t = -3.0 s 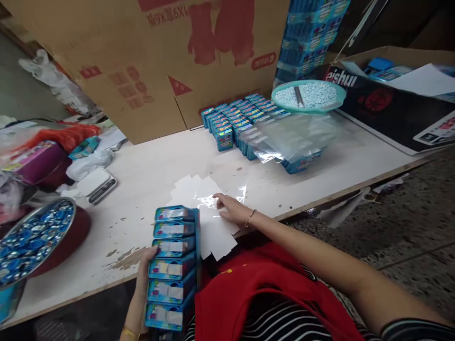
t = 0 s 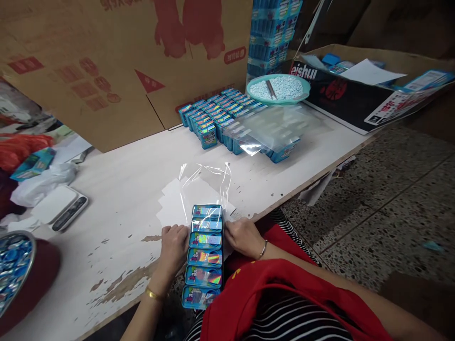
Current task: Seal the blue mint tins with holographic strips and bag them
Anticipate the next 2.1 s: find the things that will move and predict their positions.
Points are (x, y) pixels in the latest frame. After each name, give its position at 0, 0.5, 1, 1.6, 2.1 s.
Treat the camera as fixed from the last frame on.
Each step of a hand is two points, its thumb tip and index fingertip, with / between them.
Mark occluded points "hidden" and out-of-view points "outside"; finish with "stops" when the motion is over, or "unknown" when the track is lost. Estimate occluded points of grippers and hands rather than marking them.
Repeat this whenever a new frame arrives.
display tray filled with six blue tins: (205, 256) (210, 237) (209, 249) (217, 212) (218, 213)
clear plastic bag: (205, 192) (195, 198) (205, 240) (221, 206) (216, 208)
left hand: (190, 232)/(189, 241) (192, 231)/(194, 242) (207, 287)/(210, 296) (242, 238)/(238, 227) (170, 221)/(185, 221)
right hand: (224, 227)/(228, 231) (222, 214)/(225, 218) (242, 259)/(246, 261) (251, 185)/(250, 191) (251, 196)/(259, 205)

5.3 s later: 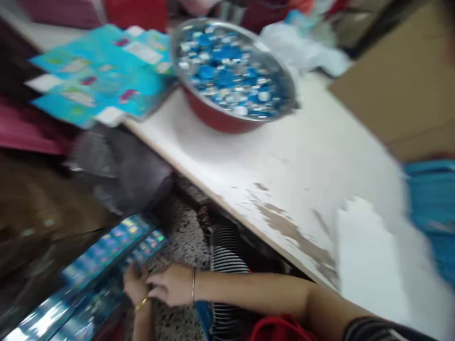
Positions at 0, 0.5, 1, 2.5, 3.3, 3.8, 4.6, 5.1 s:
white and teal folding cardboard tray: (370, 270) (370, 270) (394, 252) (401, 243) (375, 245) (394, 250) (399, 246) (423, 246)
left hand: (144, 260)/(140, 259) outside/(434, 335) outside outside (416, 313)/(410, 309) (451, 321)/(424, 317) outside/(450, 319) outside
right hand: (155, 293)/(156, 287) outside outside outside outside outside outside outside

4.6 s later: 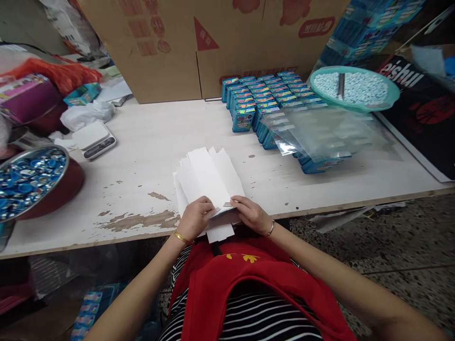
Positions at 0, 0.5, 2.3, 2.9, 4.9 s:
white and teal folding cardboard tray: (210, 183) (215, 174) (213, 161) (213, 141) (200, 159)
left hand: (216, 210)/(215, 214) (205, 202)/(209, 186) (212, 196)/(209, 193) (224, 198)/(221, 192) unknown
right hand: (240, 210)/(227, 203) (231, 206)/(222, 195) (225, 203)/(240, 186) (224, 191)/(224, 203) (226, 199)/(231, 202)

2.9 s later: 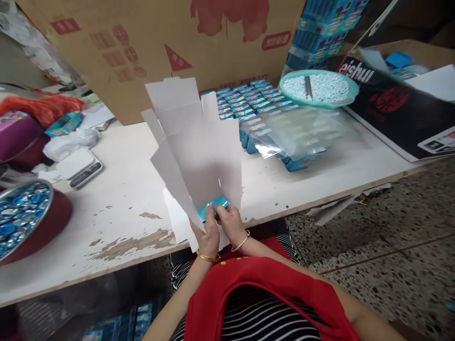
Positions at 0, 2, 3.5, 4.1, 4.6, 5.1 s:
white and teal folding cardboard tray: (197, 156) (186, 175) (213, 217) (210, 217) (211, 216) (210, 204)
right hand: (213, 204)/(215, 215) (217, 211)/(222, 213) (225, 203)/(221, 197) (225, 197)/(221, 199) (226, 194)/(223, 196) (222, 205)/(216, 190)

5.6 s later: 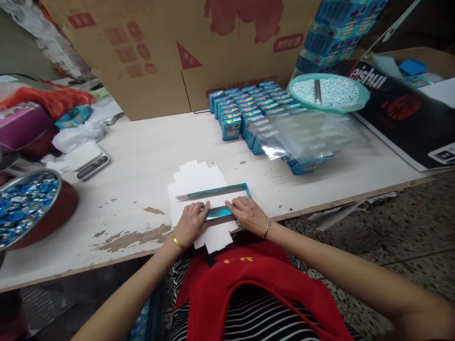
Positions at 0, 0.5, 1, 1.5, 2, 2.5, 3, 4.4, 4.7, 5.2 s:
white and teal folding cardboard tray: (215, 204) (217, 201) (218, 200) (222, 197) (225, 206) (227, 205) (227, 200) (222, 192) (218, 190) (215, 186)
left hand: (209, 220)/(211, 205) (210, 215)/(212, 213) (212, 211)/(212, 212) (234, 210)/(232, 200) (209, 225)/(218, 225) (218, 232)/(226, 229) (229, 228)/(233, 230) (231, 220)/(235, 217) (229, 215)/(231, 216) (237, 215)/(234, 218)
right hand: (234, 209)/(226, 203) (231, 211)/(230, 208) (229, 209)/(227, 203) (242, 195)/(233, 189) (236, 231)/(238, 227) (251, 226)/(241, 223) (250, 232)/(241, 223) (236, 215)/(235, 219) (237, 216)/(233, 212) (241, 216)/(235, 196)

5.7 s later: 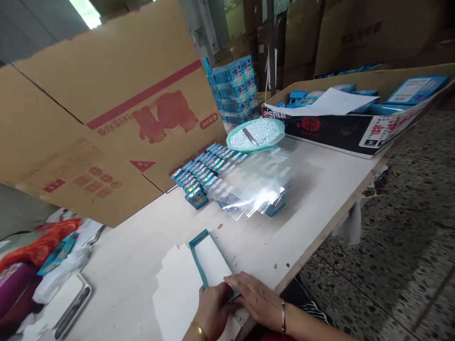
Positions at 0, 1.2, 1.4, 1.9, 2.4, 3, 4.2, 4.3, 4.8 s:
bunch of three blue mint tins: (197, 196) (192, 194) (187, 205) (204, 224) (196, 221) stops
bunch of three blue mint tins: (189, 186) (189, 186) (189, 186) (189, 186) (187, 181) (150, 240) (207, 252) stops
right hand: (239, 302)/(222, 283) (235, 263)/(220, 235) (235, 263)/(220, 234) (232, 259)/(221, 235) (221, 253)/(221, 234) (226, 252)/(220, 233) (224, 222)/(217, 207) (230, 200)/(229, 186) (240, 183)/(238, 183)

